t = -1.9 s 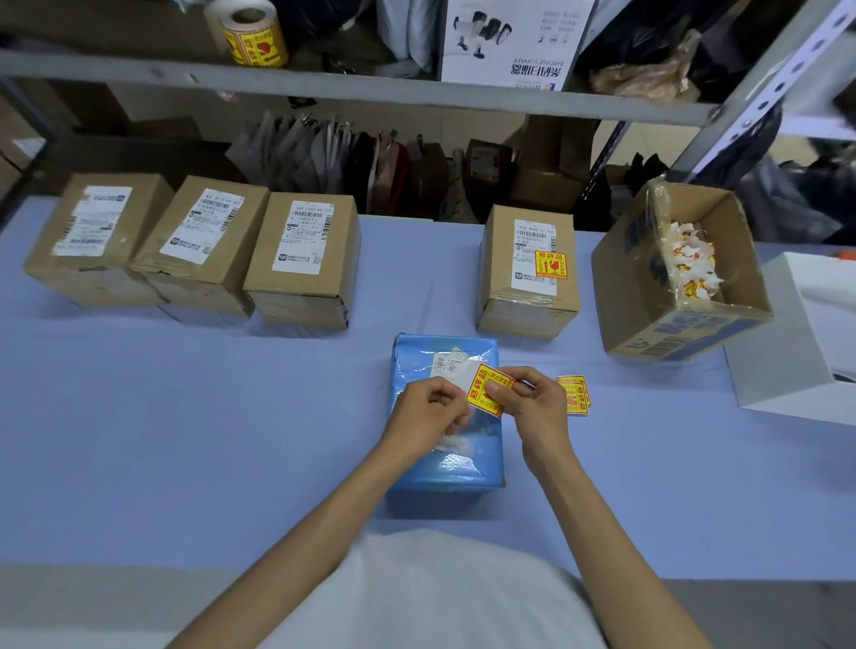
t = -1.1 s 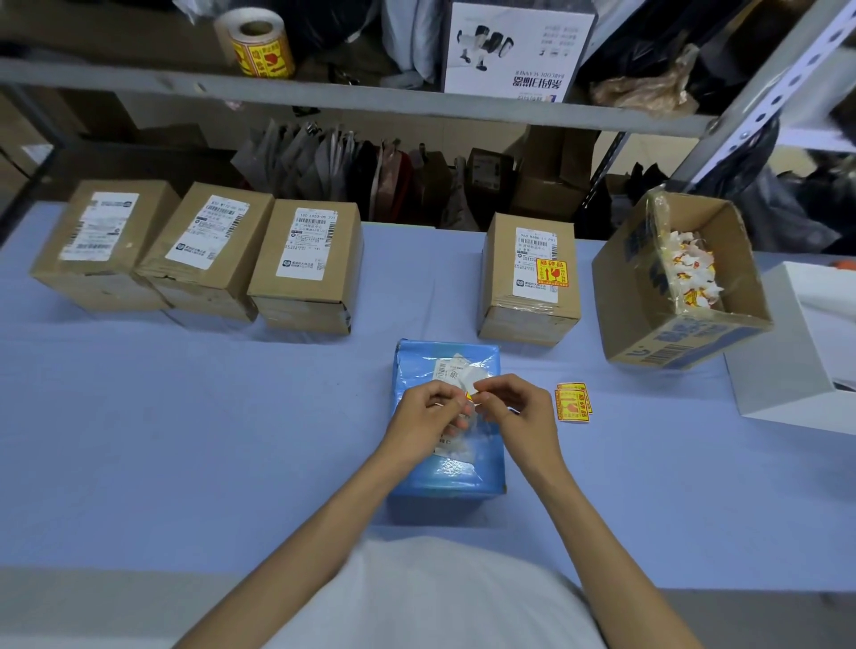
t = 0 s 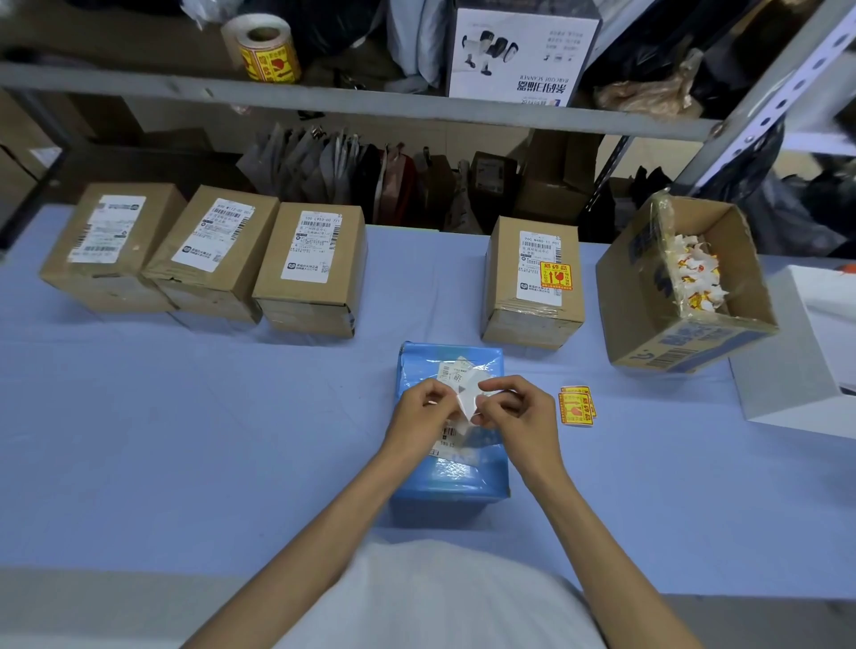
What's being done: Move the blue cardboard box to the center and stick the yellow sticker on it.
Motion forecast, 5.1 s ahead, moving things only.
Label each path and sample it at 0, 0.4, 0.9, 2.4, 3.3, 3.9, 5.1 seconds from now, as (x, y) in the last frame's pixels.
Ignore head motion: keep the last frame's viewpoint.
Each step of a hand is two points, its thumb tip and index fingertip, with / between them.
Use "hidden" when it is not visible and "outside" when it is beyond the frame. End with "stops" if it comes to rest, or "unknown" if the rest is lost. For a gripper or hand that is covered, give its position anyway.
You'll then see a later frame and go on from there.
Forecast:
yellow fragile sticker: (472, 397) (470, 398) (477, 394) (469, 398) (483, 435) (481, 435) (458, 452)
white sticker backing paper: (459, 395) (455, 396) (419, 389) hidden hidden hidden hidden
left hand: (458, 398)/(459, 404) (452, 395)/(444, 402) (421, 381)/(426, 387) (450, 395)/(452, 398) (469, 426)/(464, 435) (467, 429)/(459, 447) (442, 438)/(430, 451)
right hand: (484, 402)/(483, 392) (486, 404)/(481, 393) (508, 398)/(504, 387) (489, 391)/(488, 395) (497, 434)/(501, 429) (491, 426)/(500, 424) (467, 447)/(478, 446)

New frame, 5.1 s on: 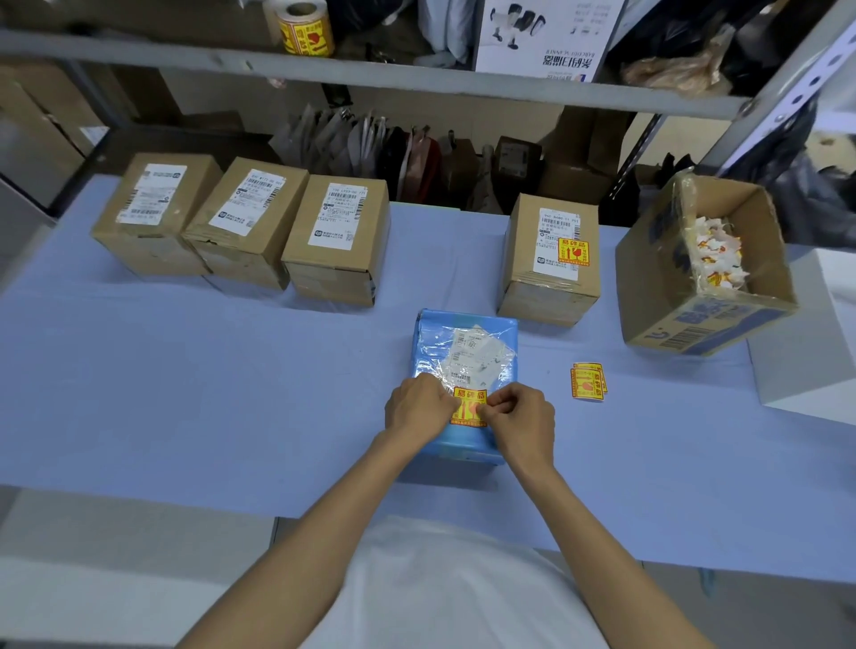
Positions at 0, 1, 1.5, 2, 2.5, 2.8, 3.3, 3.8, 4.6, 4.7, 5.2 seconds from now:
white sticker backing paper: hidden (442, 397) (437, 398) (477, 343) (493, 344) (494, 339) (508, 340) (541, 337) (752, 237) hidden hidden
left hand: (454, 397)/(442, 410) (466, 411)/(451, 393) (453, 414)/(451, 391) (478, 339)/(474, 335) (488, 343)/(488, 343) (492, 338)/(494, 335) (512, 339)/(504, 332) (540, 336)/(537, 324) (735, 245)/(751, 232) (735, 231)/(755, 219) (710, 226)/(718, 216)
right hand: (478, 407)/(488, 406) (476, 403)/(512, 390) (477, 421)/(507, 391) (482, 349)/(481, 340) (493, 339)/(507, 340) (497, 338)/(494, 328) (506, 340)/(516, 332) (549, 335)/(546, 329) (793, 249)/(780, 241) (820, 229)/(798, 218) (777, 232)/(774, 232)

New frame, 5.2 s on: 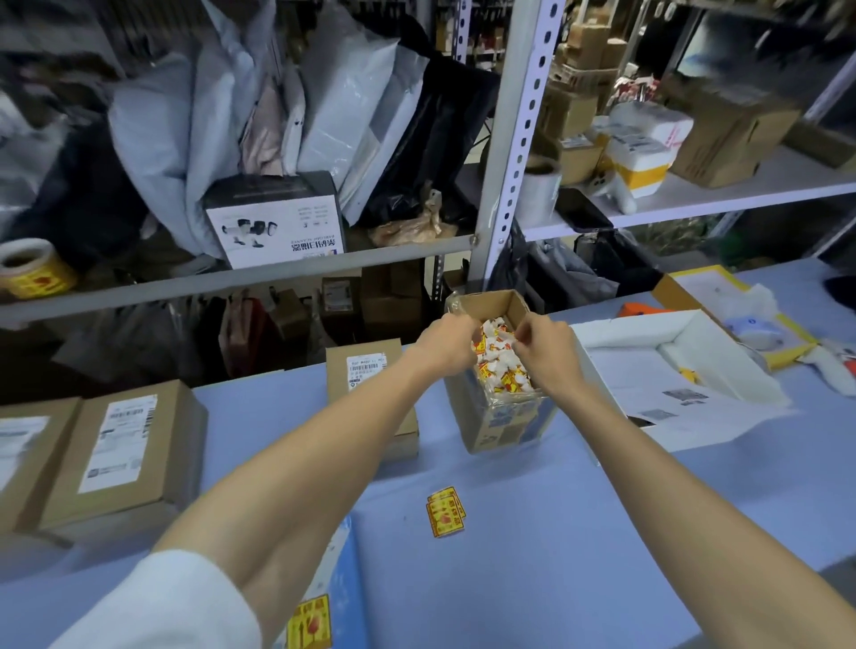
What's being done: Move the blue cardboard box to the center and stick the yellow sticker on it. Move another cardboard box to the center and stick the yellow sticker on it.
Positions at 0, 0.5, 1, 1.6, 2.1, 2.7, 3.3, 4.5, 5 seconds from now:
blue cardboard box: (329, 599) (329, 599) (309, 586) (295, 582) (257, 484) (266, 423) stops
brown cardboard box with white label: (124, 462) (124, 462) (124, 462) (124, 462) (124, 462) (124, 462) (124, 462) (135, 578) (248, 586)
left hand: (469, 352)/(475, 339) (381, 405)/(388, 386) (282, 628)/(242, 579) (257, 641)/(230, 611) (213, 526)/(197, 502) (231, 448)/(223, 429) (225, 441)/(211, 423) (109, 598)/(71, 579) (228, 614)/(200, 546)
right hand: (519, 341)/(517, 341) (421, 397)/(410, 397) (360, 568)/(362, 545) (310, 632)/(330, 562) (272, 517)/(294, 473) (290, 437)/(294, 413) (287, 445)/(294, 411) (136, 590)/(176, 536) (245, 589)/(286, 520)

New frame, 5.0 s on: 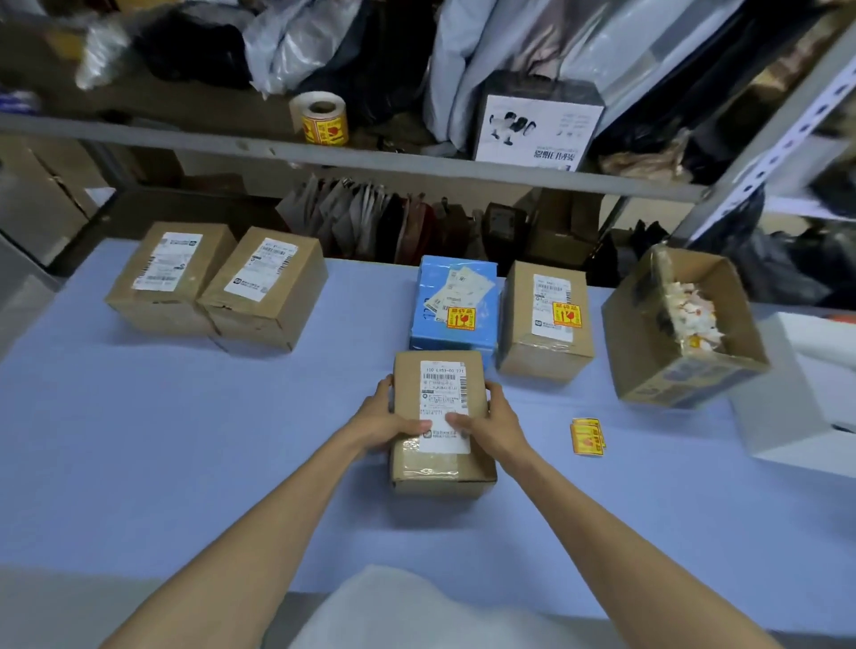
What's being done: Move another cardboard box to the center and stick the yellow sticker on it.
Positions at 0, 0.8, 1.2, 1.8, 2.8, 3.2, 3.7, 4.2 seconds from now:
brown cardboard box with white label: (441, 420) (485, 447) stops
yellow fragile sticker: hidden hidden hidden (585, 431) (576, 433) (499, 407) (492, 409) (503, 405)
small stack of yellow stickers: (587, 436) (587, 436) (587, 436) (583, 434) (565, 441) (597, 423) stops
yellow fragile sticker: hidden hidden hidden hidden (562, 442) (581, 429) stops
left hand: (436, 431)/(401, 380) (471, 445)/(434, 402) (473, 450)/(444, 403) (467, 436)/(441, 385) (470, 435)/(441, 384) (492, 385)/(489, 378) (468, 391)/(470, 396) (476, 402)/(478, 405)
right hand: (447, 419)/(475, 385) (505, 456)/(521, 423) (506, 458)/(522, 420) (575, 453)/(587, 432) (567, 432)/(576, 423) (485, 414)/(495, 377) (487, 404)/(493, 393) (497, 401)/(499, 389)

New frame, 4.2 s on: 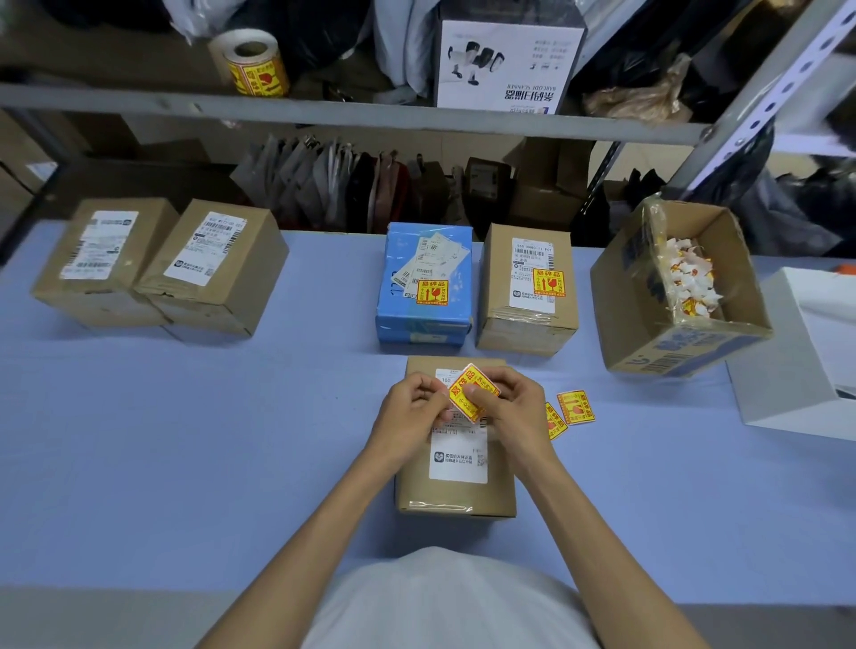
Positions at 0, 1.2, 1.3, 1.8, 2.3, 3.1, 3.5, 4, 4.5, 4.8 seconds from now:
yellow fragile sticker: (472, 391) (478, 392) (476, 392) (459, 384) (453, 382) (452, 387) (452, 388) (461, 381) (466, 374) (467, 374)
white sticker backing paper: hidden hidden hidden hidden hidden (435, 382) (433, 382) (422, 388) (414, 380) hidden
left hand: (443, 389)/(446, 392) (454, 398)/(458, 405) (453, 396)/(458, 404) (449, 390)/(455, 397) (446, 395)/(452, 399) (431, 376)/(429, 392) (435, 373)/(448, 388) (407, 375)/(435, 369) (413, 383)/(430, 374) (410, 361)/(419, 392)
right hand: (466, 387)/(467, 374) (473, 389)/(481, 369) (473, 388)/(482, 368) (470, 393)/(466, 384) (455, 397)/(454, 385) (465, 385)/(461, 393) (463, 385)/(458, 392) (488, 378)/(481, 382) (495, 375)/(488, 374) (492, 375)/(488, 379)

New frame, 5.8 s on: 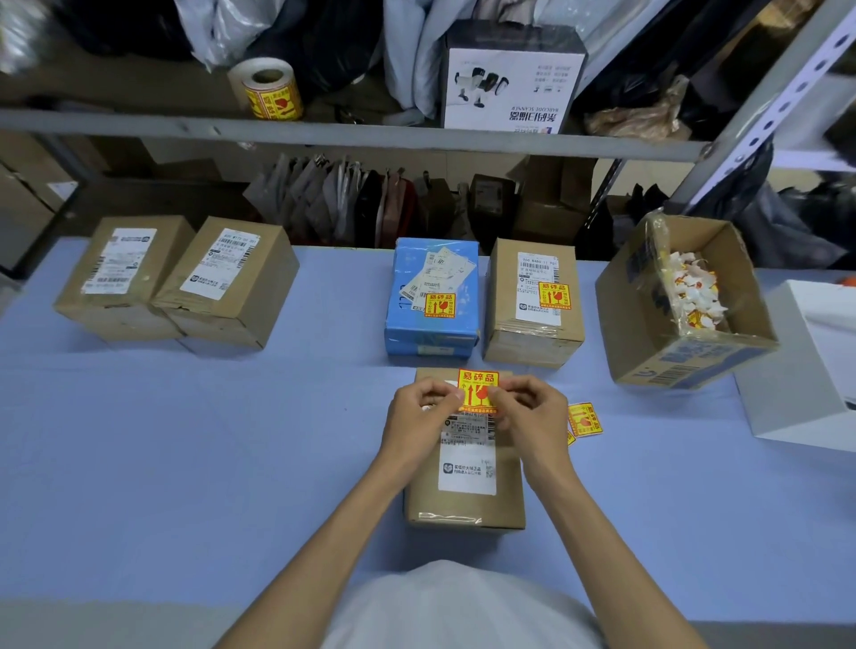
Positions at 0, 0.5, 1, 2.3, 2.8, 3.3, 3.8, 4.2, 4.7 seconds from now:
yellow fragile sticker: (479, 391) (489, 415) (491, 439) (488, 448) (488, 450) (491, 450) (487, 461) stops
white sticker backing paper: hidden hidden hidden hidden hidden hidden (460, 413) (471, 410) (495, 382)
left hand: (461, 388)/(462, 393) (473, 405)/(468, 405) (484, 437)/(477, 438) (473, 446)/(444, 419) (487, 451)/(482, 437) (479, 449)/(471, 418) (462, 408)/(462, 397) (467, 402)/(479, 392) (488, 374)/(491, 372)
right hand: (490, 387)/(495, 385) (501, 414)/(507, 412) (507, 435)/(510, 430) (505, 443)/(525, 422) (488, 453)/(490, 429) (509, 447)/(498, 426) (470, 415)/(464, 393) (472, 420)/(462, 396) (499, 380)/(495, 378)

